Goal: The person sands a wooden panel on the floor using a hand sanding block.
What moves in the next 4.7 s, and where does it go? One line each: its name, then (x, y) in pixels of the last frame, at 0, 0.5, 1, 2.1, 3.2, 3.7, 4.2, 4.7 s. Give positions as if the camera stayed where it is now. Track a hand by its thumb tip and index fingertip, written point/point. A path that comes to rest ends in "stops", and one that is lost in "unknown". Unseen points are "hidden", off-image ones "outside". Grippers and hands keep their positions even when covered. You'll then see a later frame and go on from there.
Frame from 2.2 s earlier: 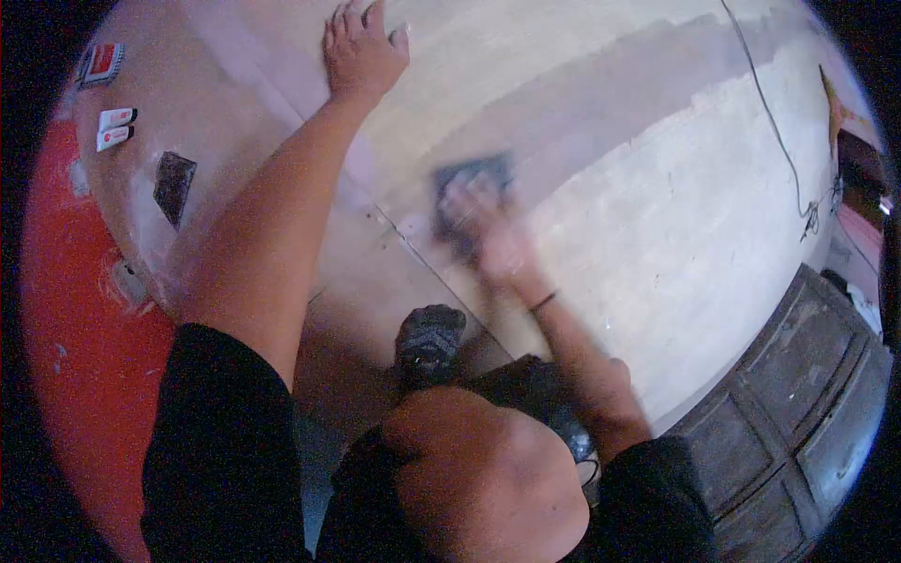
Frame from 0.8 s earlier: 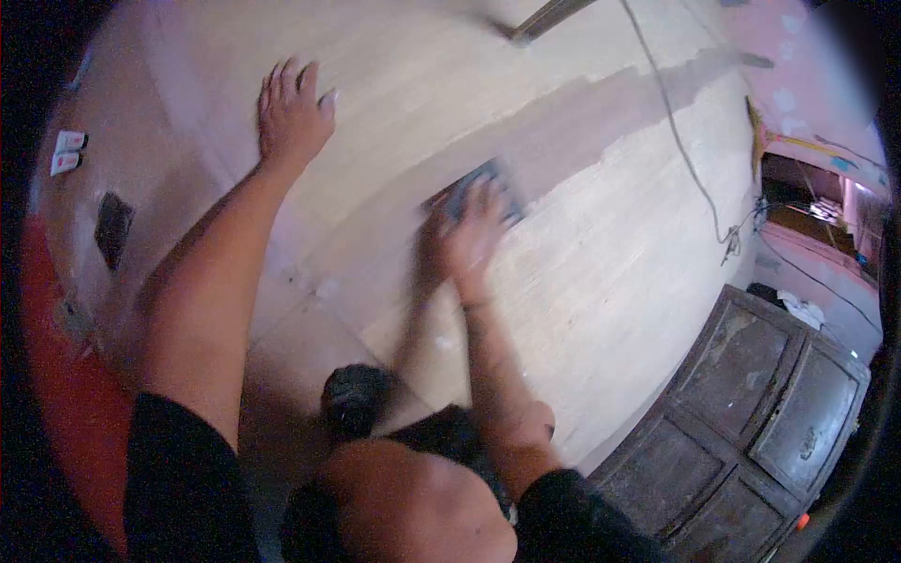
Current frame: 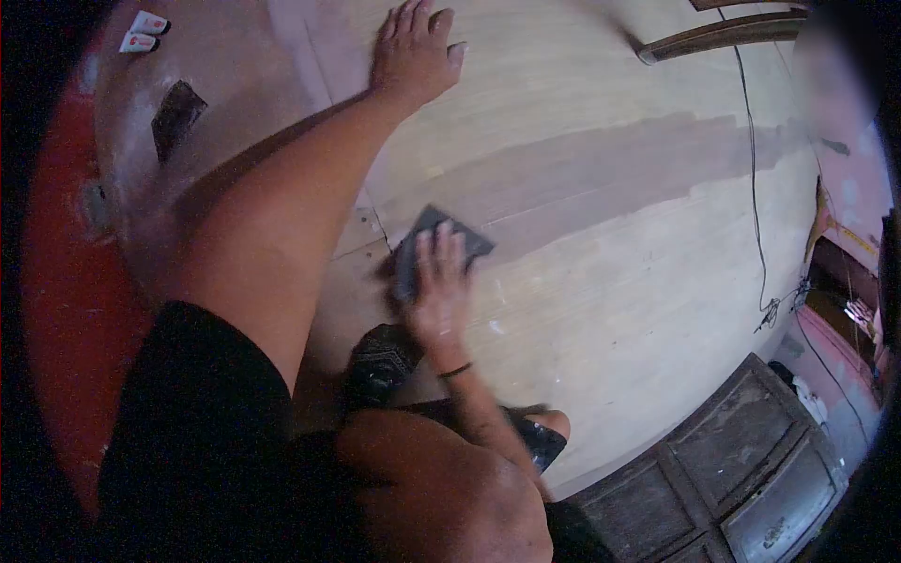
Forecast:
dark gray sandpaper pad: (438, 252) (398, 280) (645, 333) (501, 280) (454, 232) (664, 156) (576, 165) (486, 221)
left hand: (459, 47)/(443, 10) (460, 49)/(444, 13) (603, 299)/(601, 260) (470, 305)/(493, 275) (453, 260)/(493, 229) (641, 177)/(668, 179) (563, 199)/(604, 180) (471, 250)/(526, 234)
right hand: (426, 272)/(447, 228) (399, 318)/(393, 272) (649, 367)/(647, 335) (499, 316)/(521, 295) (598, 264)/(620, 259) stops

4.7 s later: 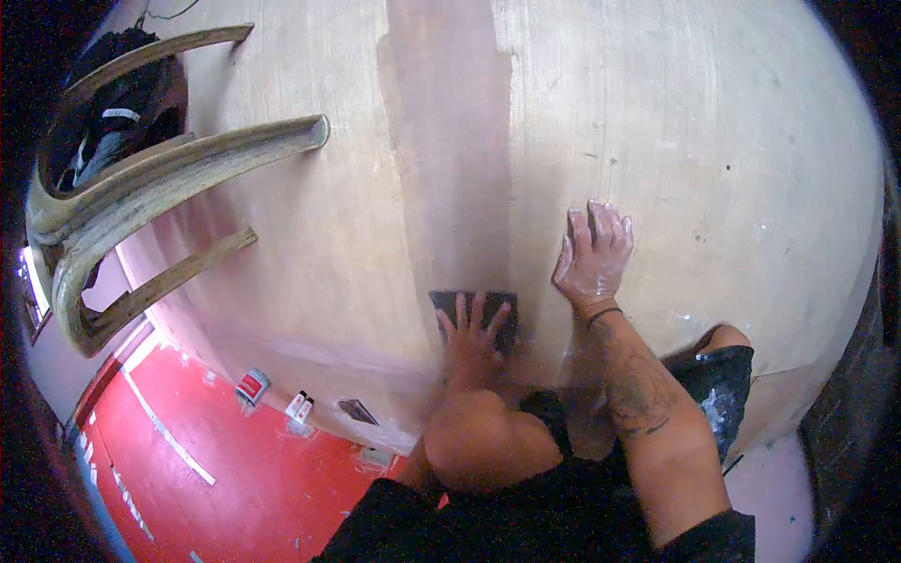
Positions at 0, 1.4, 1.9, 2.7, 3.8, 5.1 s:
dark gray sandpaper pad: (474, 322) (474, 305) (476, 233) (482, 318) (481, 123) (508, 331)
left hand: (498, 333)/(505, 289) (494, 321)/(487, 276) (494, 258)/(492, 204) (493, 339)/(480, 284) (520, 168)/(499, 103) (516, 362)/(524, 316)

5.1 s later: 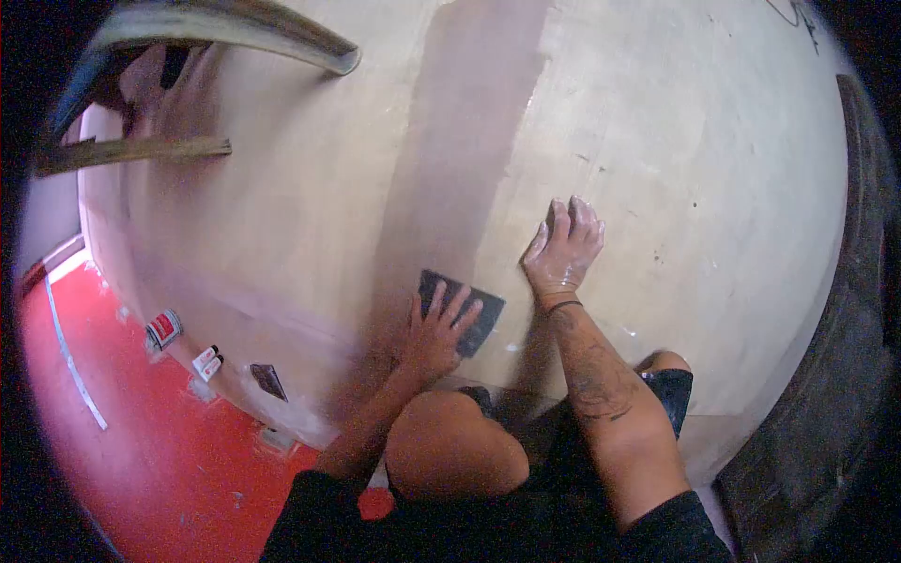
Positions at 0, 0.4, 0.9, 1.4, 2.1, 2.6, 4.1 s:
dark gray sandpaper pad: (459, 312) (461, 311) (473, 226) (511, 136) (477, 218) (467, 279) (471, 210)
left hand: (459, 348)/(480, 300) (434, 299)/(447, 296) (307, 220)/(293, 214) (282, 203)/(262, 197) (288, 208)/(265, 198) (290, 208)/(266, 198) (275, 206)/(254, 200)
right hand: (542, 229)/(556, 201) (543, 240)/(560, 212) (484, 247)/(460, 225) (506, 180)/(477, 153) (484, 256)/(456, 244) (472, 310)/(443, 295) (462, 250)/(433, 226)

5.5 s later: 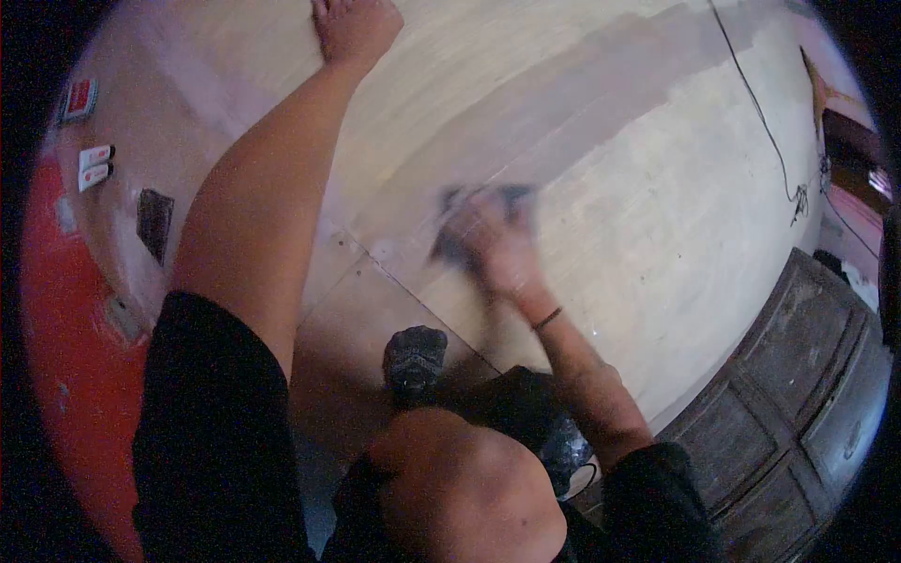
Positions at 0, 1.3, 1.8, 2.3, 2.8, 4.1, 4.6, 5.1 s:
dark gray sandpaper pad: (484, 227) (423, 247) (477, 215) (576, 173) (464, 272) (458, 253) (439, 258) (428, 251)
right hand: (469, 250)/(449, 222) (425, 265)/(394, 242) (479, 234)/(460, 207) (520, 207)/(507, 176) (448, 275)/(452, 236) (439, 251)/(453, 208) (420, 259)/(427, 218) (412, 256)/(411, 214)

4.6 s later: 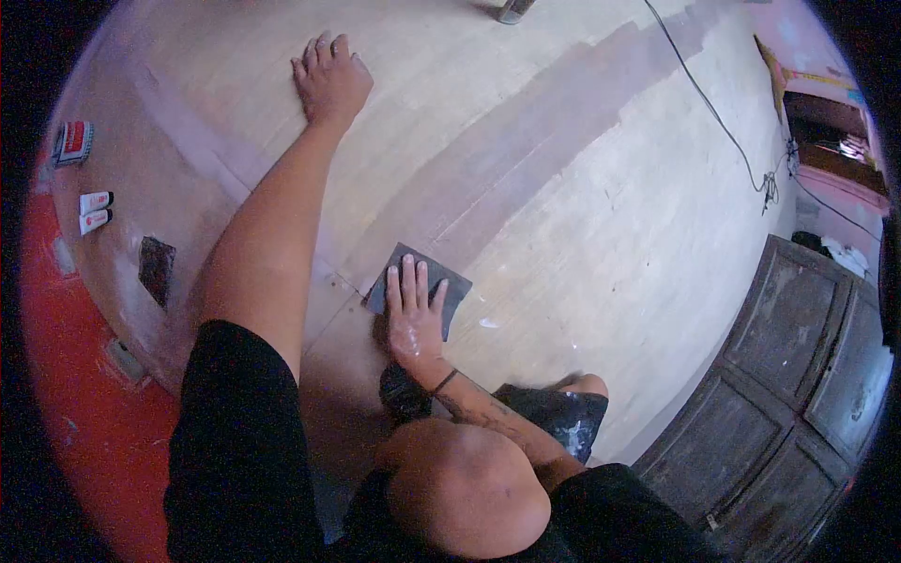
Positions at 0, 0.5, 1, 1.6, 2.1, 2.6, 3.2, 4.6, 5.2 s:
dark gray sandpaper pad: (418, 291) (408, 286) (407, 261) (551, 151) (546, 173) (521, 195) (414, 297) (460, 253) (520, 181)
right hand: (402, 294)/(404, 257) (394, 292)/(390, 255) (402, 269)/(385, 238) (511, 169)/(507, 132) (520, 183)/(522, 148) (496, 204)/(510, 171) (403, 315)/(392, 278) (463, 254)/(444, 233) (498, 206)/(480, 188)

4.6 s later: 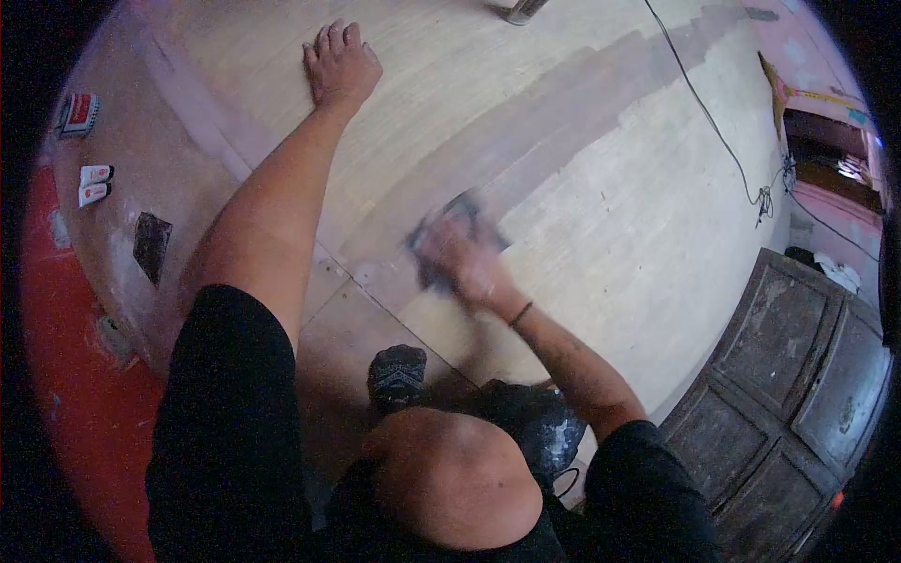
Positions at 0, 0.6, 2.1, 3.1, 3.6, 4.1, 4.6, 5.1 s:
dark gray sandpaper pad: (456, 243) (519, 177) (497, 164) (447, 236) (477, 194) (541, 120) (575, 119) (554, 152)
right hand: (459, 245)/(441, 223) (496, 200)/(479, 181) (475, 191)/(453, 174) (455, 238)/(434, 220) (480, 218)/(452, 205) (522, 148)/(507, 122) (541, 136)/(537, 104) (524, 158)/(530, 123)

